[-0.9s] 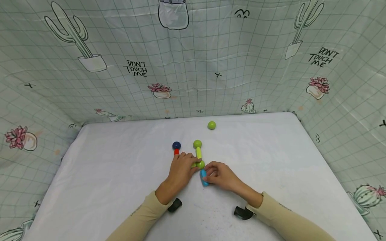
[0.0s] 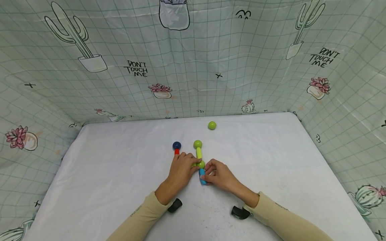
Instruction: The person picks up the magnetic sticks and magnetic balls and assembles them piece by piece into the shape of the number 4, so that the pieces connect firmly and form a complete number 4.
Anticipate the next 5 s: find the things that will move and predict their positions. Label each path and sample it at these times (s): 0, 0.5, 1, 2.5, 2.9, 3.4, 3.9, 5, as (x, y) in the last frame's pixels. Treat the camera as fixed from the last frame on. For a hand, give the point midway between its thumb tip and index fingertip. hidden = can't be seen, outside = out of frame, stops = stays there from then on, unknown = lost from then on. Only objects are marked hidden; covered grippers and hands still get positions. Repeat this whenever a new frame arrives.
green magnetic ball: (212, 125) (212, 125) (212, 125) (213, 131) (216, 142) (217, 159) (217, 171) (210, 190)
right hand: (204, 173) (207, 168) (216, 140) (214, 130) (216, 140) (217, 157) (217, 170) (210, 189)

